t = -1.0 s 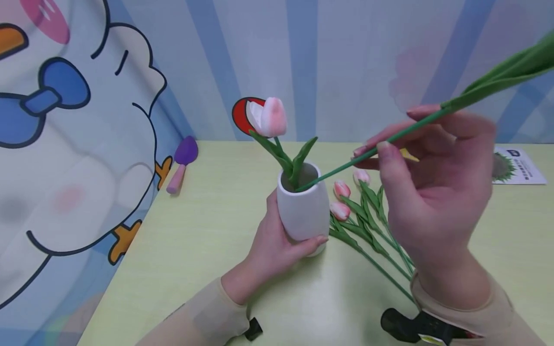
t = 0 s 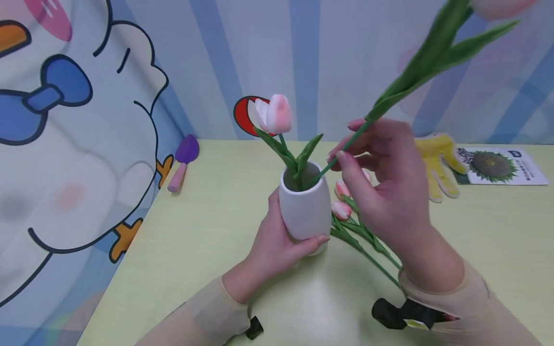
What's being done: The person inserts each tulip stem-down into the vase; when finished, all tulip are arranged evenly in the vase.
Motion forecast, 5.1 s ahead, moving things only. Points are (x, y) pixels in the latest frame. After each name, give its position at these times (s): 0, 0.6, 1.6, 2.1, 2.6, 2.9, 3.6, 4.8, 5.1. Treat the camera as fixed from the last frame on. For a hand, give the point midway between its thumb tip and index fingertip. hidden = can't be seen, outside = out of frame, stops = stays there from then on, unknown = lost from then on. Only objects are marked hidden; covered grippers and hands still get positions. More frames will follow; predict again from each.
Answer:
pink tulip with green stem: (385, 101) (381, 106) (388, 114) (378, 111) (374, 111) (369, 113) (355, 122) (357, 126) (357, 127)
right hand: (341, 144) (336, 146) (340, 148) (334, 147) (332, 145) (333, 144) (322, 153) (331, 141) (334, 140)

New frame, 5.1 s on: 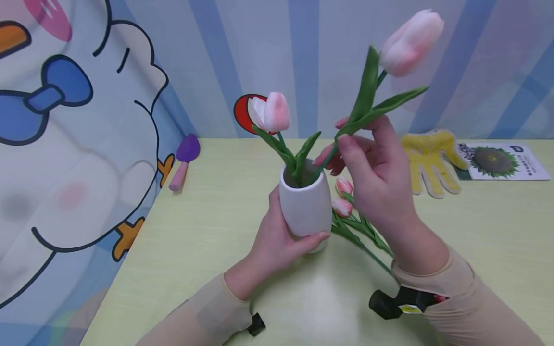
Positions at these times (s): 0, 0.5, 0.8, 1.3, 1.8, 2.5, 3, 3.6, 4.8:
pink tulip with green stem: (357, 123) (343, 135) (339, 136) (335, 138) (331, 141) (327, 144) (321, 147) (315, 149) (308, 152)
right hand: (334, 136) (325, 150) (323, 150) (320, 152) (318, 152) (319, 151) (316, 155) stops

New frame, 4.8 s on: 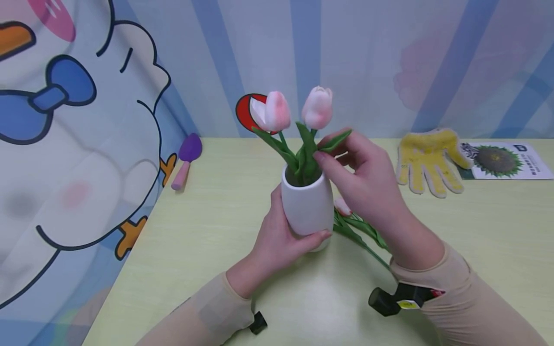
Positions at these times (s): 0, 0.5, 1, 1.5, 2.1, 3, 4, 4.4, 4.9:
right hand: (315, 154) (316, 156) (337, 160) (347, 171) (343, 187) (356, 211) (376, 230) (388, 239) (392, 241)

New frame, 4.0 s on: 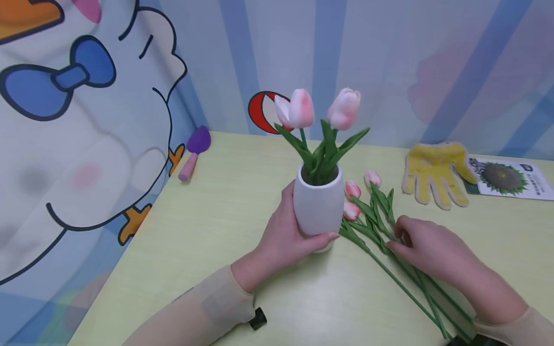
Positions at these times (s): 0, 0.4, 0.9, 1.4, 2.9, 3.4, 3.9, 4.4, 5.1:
pink tulip with green stem: (391, 220) (391, 220) (393, 224) (387, 218) (386, 200) (390, 195) (397, 190) (399, 179) (366, 151)
right hand: (380, 237) (392, 246) (395, 249) (392, 244) (387, 229) (388, 225) (389, 224) (384, 221) (357, 203)

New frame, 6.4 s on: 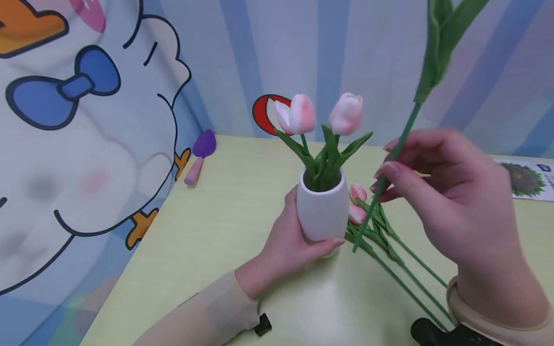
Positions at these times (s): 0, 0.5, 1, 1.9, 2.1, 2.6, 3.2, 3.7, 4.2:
pink tulip with green stem: (421, 97) (489, 75) (474, 85) (450, 100) (423, 107) (408, 108) (401, 110) stops
right hand: (380, 166) (417, 140) unknown

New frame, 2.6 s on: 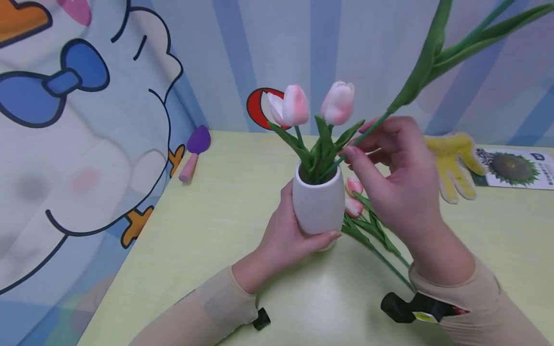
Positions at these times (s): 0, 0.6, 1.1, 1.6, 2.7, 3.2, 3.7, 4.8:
pink tulip with green stem: (403, 99) (396, 101) (396, 103) (394, 103) (367, 107) (352, 123) (352, 125) (349, 134)
right hand: (352, 145) (345, 151) (341, 152) (337, 153) (336, 156) (334, 156) (334, 155) (337, 149)

